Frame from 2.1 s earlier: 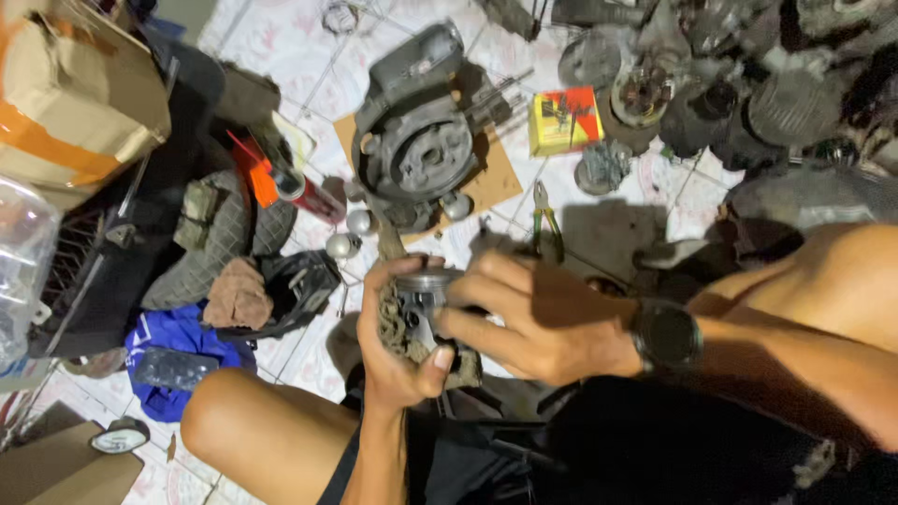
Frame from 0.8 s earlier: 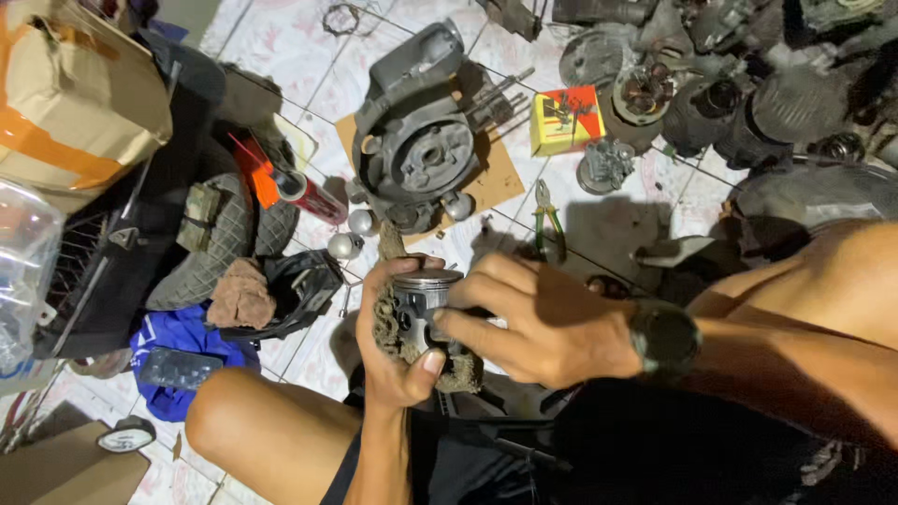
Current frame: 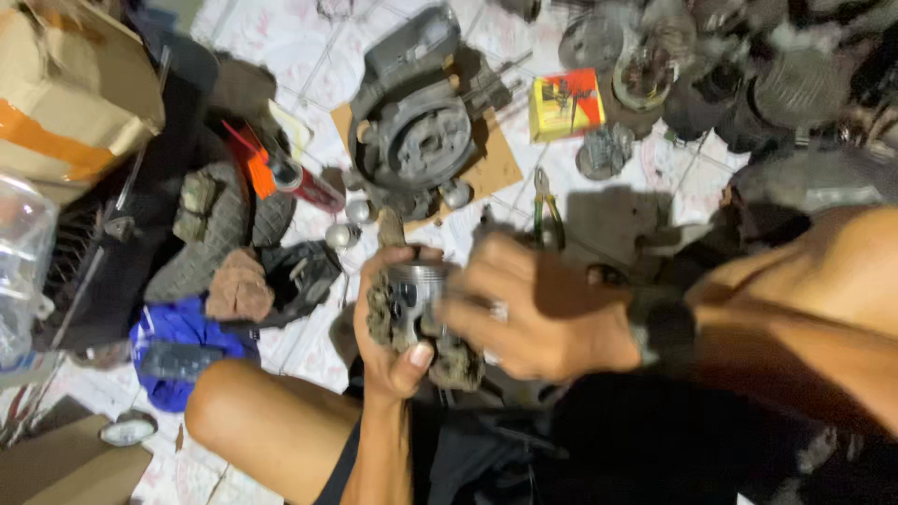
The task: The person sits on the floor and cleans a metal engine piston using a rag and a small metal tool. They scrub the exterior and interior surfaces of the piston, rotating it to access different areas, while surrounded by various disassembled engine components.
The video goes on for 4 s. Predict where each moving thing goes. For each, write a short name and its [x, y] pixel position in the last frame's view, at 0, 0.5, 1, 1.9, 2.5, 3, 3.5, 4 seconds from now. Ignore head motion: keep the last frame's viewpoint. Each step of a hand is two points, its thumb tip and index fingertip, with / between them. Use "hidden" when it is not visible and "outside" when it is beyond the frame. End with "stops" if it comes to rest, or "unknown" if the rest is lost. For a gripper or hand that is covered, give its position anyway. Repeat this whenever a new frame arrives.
thin flat dark grey scrubbing tool: [476, 296] [479, 297] [482, 277] [480, 287] [481, 275] [479, 307] [484, 295] [483, 278]
right hand: [453, 319]/[443, 312] [459, 318]/[447, 311] [462, 298]/[450, 291] [467, 299]/[451, 298] [464, 297]/[446, 288] [463, 340]/[447, 317] [469, 305]/[455, 305] [461, 307]/[451, 284]

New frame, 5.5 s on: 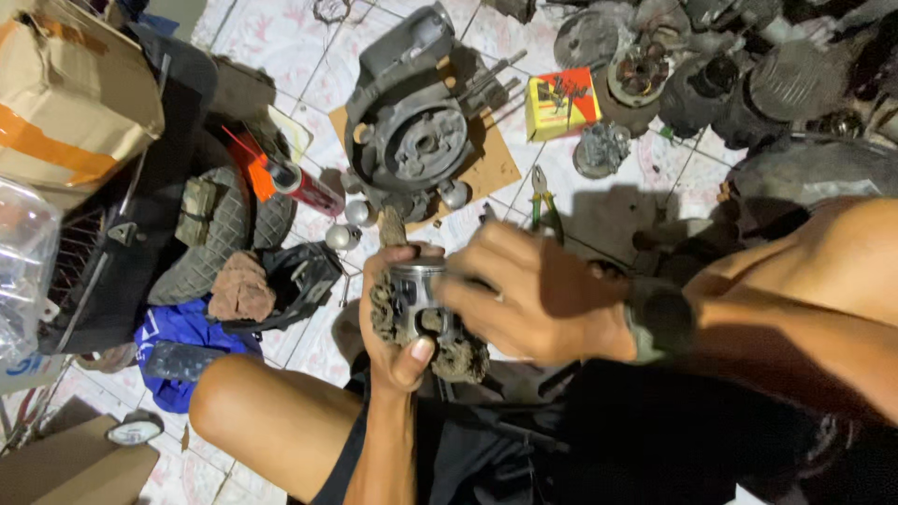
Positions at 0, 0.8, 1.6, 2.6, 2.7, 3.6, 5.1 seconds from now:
thin flat dark grey scrubbing tool: [474, 282] [480, 296] [474, 289] [474, 300] [475, 280] [477, 280] [478, 271]
left hand: [426, 347]/[409, 258] [442, 350]/[418, 267] [444, 345]/[416, 264] [451, 354]/[420, 269] [448, 352]/[418, 268] [421, 353]/[406, 262] [408, 353]/[410, 263]
right hand: [453, 302]/[442, 292] [450, 312]/[451, 308] [457, 309]/[447, 299] [464, 314]/[453, 311] [461, 304]/[450, 291] stops

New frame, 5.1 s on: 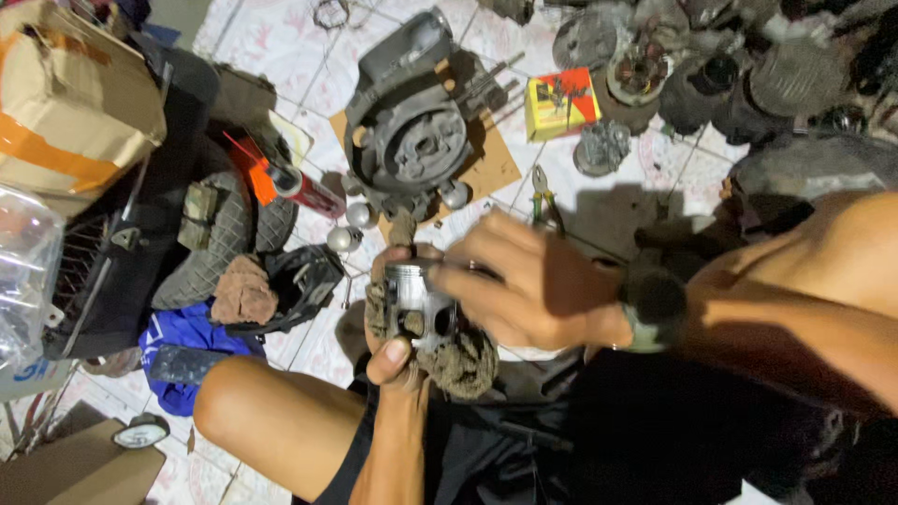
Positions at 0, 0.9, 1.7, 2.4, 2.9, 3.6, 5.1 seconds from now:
silver metal piston: [418, 300] [425, 295] [425, 263] [412, 264] [409, 275] [394, 282] [401, 277]
dirty grey-brown rag: [459, 363] [461, 350] [443, 330] [440, 330] [441, 334] [444, 344] [450, 341]
thin flat dark grey scrubbing tool: [471, 268] [472, 269] [433, 243] [459, 207] [416, 260] hidden hidden
left hand: [403, 352]/[404, 261] [444, 339]/[411, 260] [401, 285]/[388, 234] [370, 286]/[376, 227] [358, 288]/[381, 242] [340, 298]/[375, 267] [345, 285]/[377, 268]
right hand: [458, 296]/[443, 283] [451, 293]/[440, 275] [444, 256]/[433, 250] [476, 192]/[467, 176] [434, 266]/[405, 259] [428, 300]/[394, 299] [442, 296]/[401, 284]

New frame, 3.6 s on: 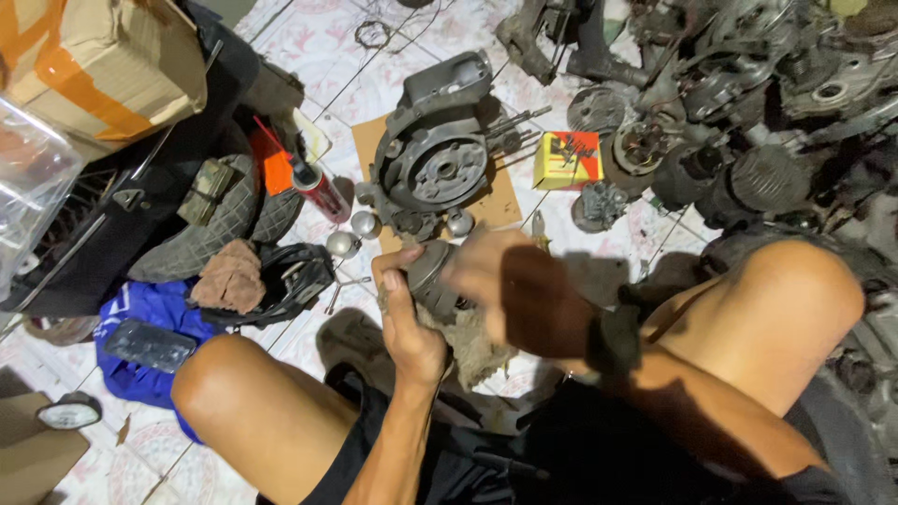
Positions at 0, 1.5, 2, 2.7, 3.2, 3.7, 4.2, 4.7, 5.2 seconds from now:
silver metal piston: [435, 281] [445, 276] [451, 285] [460, 287] [458, 281] [443, 265] [405, 278] [408, 279] [414, 282]
dirty grey-brown rag: [473, 346] [481, 344] [477, 360] [470, 366] [441, 374] [454, 366] [455, 346] [464, 357] [370, 279]
thin flat dark grey scrubbing tool: hidden hidden [483, 231] [500, 250] [498, 245] [486, 239] [467, 297] [440, 322] [446, 326]
left hand: [384, 286]/[418, 264] [395, 274]/[421, 265] [395, 279]/[433, 263] [408, 283]/[437, 239] [457, 302]/[444, 250] [471, 318]/[392, 234] [347, 284]/[379, 246] [395, 279]/[388, 241] [399, 282]/[404, 247]
right hand: [485, 295]/[450, 291] [481, 300]/[446, 282] [510, 230]/[484, 227] [503, 266]/[488, 246] [515, 262]/[509, 244] [501, 265]/[504, 247] [479, 288]/[465, 285] [447, 317]/[445, 313] [471, 391]/[436, 363]

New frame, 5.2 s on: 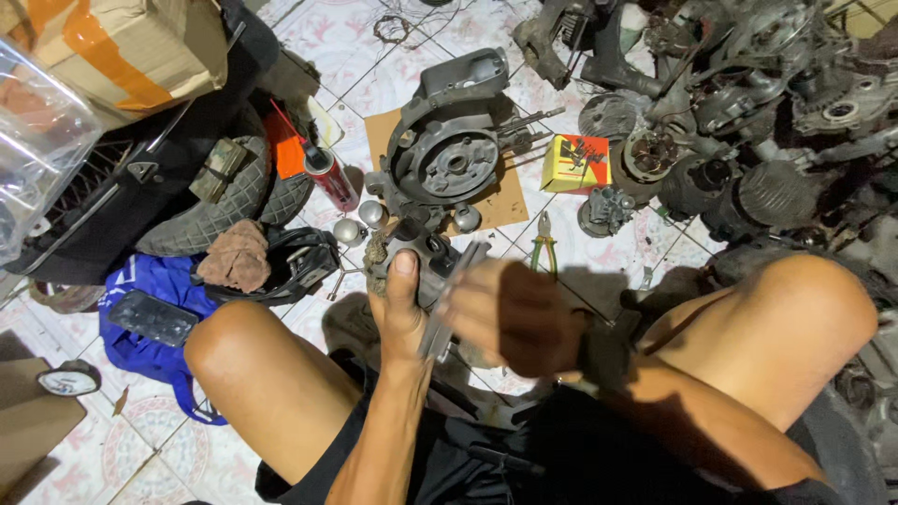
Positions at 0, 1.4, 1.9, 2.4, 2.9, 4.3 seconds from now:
dirty grey-brown rag: [379, 255] [481, 342] [480, 331] [478, 339] [386, 250] [391, 249]
thin flat dark grey scrubbing tool: [452, 300] [476, 271] [496, 264] [476, 287] [456, 304] [460, 305]
left hand: [407, 258]/[413, 228] [407, 246]/[419, 232] [391, 269]/[416, 221] [407, 266]/[407, 229] [398, 264]/[408, 232] [397, 273]/[422, 244]
right hand: [472, 363]/[439, 337] [497, 311]/[463, 292] [526, 258]/[498, 262] [477, 305]/[464, 313] [473, 346]/[450, 339] [491, 336]/[453, 336]

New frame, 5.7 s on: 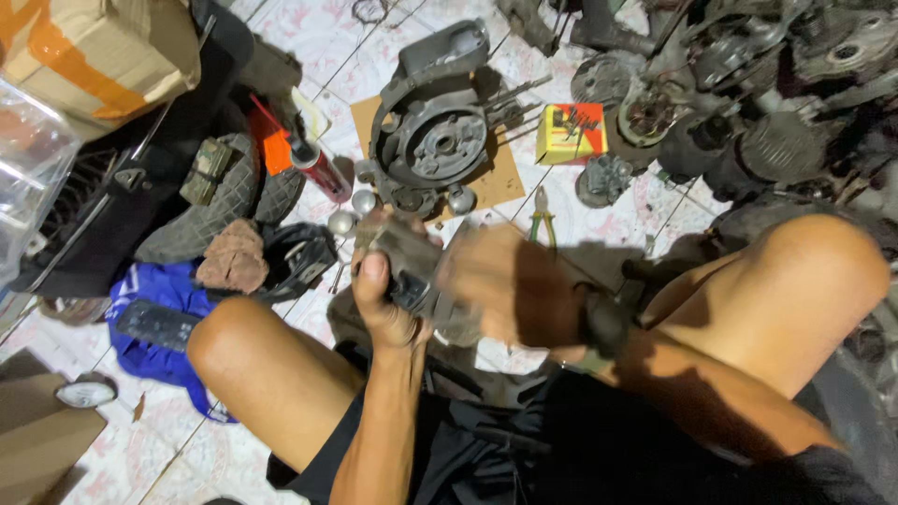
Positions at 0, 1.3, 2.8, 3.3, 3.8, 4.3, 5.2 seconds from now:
silver metal piston: [406, 264] [404, 268] [413, 261] [411, 271] [405, 275] [410, 276] [425, 259]
dirty grey-brown rag: [456, 320] [461, 311] [464, 313] [466, 319] [446, 337] [470, 327] [473, 313]
thin flat dark grey scrubbing tool: [446, 275] [453, 257] [455, 266] [459, 273] [445, 295] [454, 284] [469, 267]
left hand: [380, 260]/[392, 219] [368, 277]/[383, 224] [407, 257]/[403, 227] [403, 272]/[397, 233] [391, 281]/[391, 240] [399, 285]/[393, 240] [399, 257]/[406, 223]
right hand: [474, 300]/[442, 305] [468, 275]/[436, 273] [487, 289]/[446, 276] [485, 315]/[460, 306] [473, 337]/[442, 322] [478, 330]/[451, 305] [498, 254]/[472, 264]

